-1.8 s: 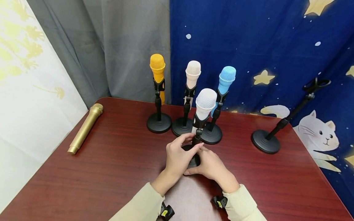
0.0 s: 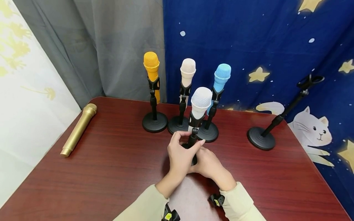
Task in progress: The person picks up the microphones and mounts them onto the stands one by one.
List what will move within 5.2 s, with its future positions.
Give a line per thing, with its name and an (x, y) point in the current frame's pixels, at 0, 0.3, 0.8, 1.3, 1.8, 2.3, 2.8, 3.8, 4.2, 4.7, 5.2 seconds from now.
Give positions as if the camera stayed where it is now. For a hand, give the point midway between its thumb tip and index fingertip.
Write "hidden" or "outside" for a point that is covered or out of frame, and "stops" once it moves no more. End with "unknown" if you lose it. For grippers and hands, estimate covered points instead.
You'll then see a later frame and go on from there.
left hand: (195, 137) (195, 136) (194, 138) (194, 141) (197, 140) (195, 137) (193, 137) (193, 139) (193, 139) (194, 139) (184, 155)

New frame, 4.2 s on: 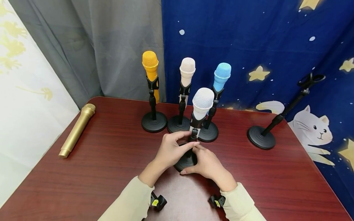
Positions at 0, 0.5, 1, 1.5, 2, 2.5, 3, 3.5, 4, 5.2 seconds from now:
black stand with white microphone: (195, 130) (195, 130) (195, 130) (199, 132) (218, 138) (241, 140) (248, 132) (253, 121) (253, 112) (250, 108)
left hand: (193, 139) (194, 139) (183, 155) (184, 163) (199, 169) (219, 171) (226, 167) (234, 157) (233, 142) (212, 142)
right hand: (182, 159) (182, 160) (181, 161) (183, 163) (201, 172) (219, 175) (225, 166) (232, 154) (233, 144) (243, 132)

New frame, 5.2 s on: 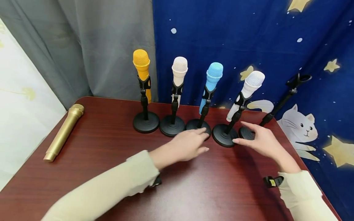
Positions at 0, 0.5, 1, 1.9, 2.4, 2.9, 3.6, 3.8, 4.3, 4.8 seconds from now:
gold microphone: (65, 132) (65, 132) (65, 132) (63, 128) (63, 129) (57, 124) (73, 116) (85, 117) (115, 115) (141, 106)
black microphone stand: (269, 117) (269, 117) (269, 117) (269, 117) (268, 118) (268, 118) (274, 120) (272, 124) (250, 131) (219, 136)
left hand: (205, 142) (148, 124) (97, 106) (63, 124) (63, 129) (58, 126) (73, 117) (84, 116) (115, 118) (144, 111)
right hand: (235, 131) (261, 121) (295, 111) (278, 111) (268, 108) (266, 113) (273, 114) (269, 117) (246, 125) (211, 133)

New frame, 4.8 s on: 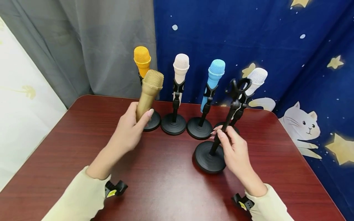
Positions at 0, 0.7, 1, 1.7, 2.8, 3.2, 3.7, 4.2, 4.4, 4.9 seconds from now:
gold microphone: (144, 104) (170, 87) (179, 80) (200, 78) (199, 86) (201, 88) (202, 93) (201, 94) (201, 90) (202, 87)
black microphone stand: (221, 134) (195, 138) (196, 139) (188, 139) (189, 139) (189, 139) (188, 139) (188, 139) (189, 139) (186, 141)
left hand: (146, 110) (173, 90) (184, 80) (209, 87) (208, 93) (208, 94) (209, 100) (208, 96) (207, 92) (198, 86)
right hand: (213, 131) (188, 137) (187, 139) (180, 139) (183, 142) (182, 141) (180, 140) (180, 139) (180, 140) (175, 148)

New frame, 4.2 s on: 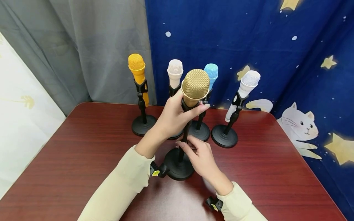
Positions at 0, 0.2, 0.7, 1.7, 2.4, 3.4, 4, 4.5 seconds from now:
gold microphone: (191, 98) (191, 95) (191, 91) (192, 94) (194, 94) (193, 93) (188, 110) (187, 118)
left hand: (200, 99) (199, 96) (190, 90) (183, 145) (182, 149) (183, 149) (186, 143) (186, 142)
right hand: (175, 143) (175, 143) (171, 151) (172, 168) (172, 167) (173, 170) stops

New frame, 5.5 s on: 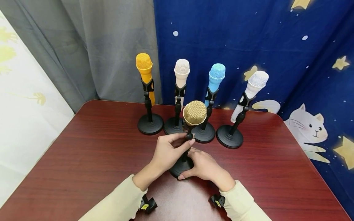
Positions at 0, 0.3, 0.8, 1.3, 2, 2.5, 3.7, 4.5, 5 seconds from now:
gold microphone: (192, 119) (192, 119) (191, 118) (191, 118) (191, 118) (192, 119) (192, 118) (217, 126) (253, 133)
black microphone stand: (187, 147) (187, 147) (187, 146) (186, 146) (187, 145) (187, 146) (187, 146) (207, 153) (235, 160)
left hand: (190, 140) (190, 140) (190, 139) (189, 142) (190, 145) (188, 148) (179, 168) (194, 177) (221, 180)
right hand: (177, 167) (177, 167) (176, 165) (177, 165) (180, 170) (179, 170) (177, 167) (196, 176) (222, 183)

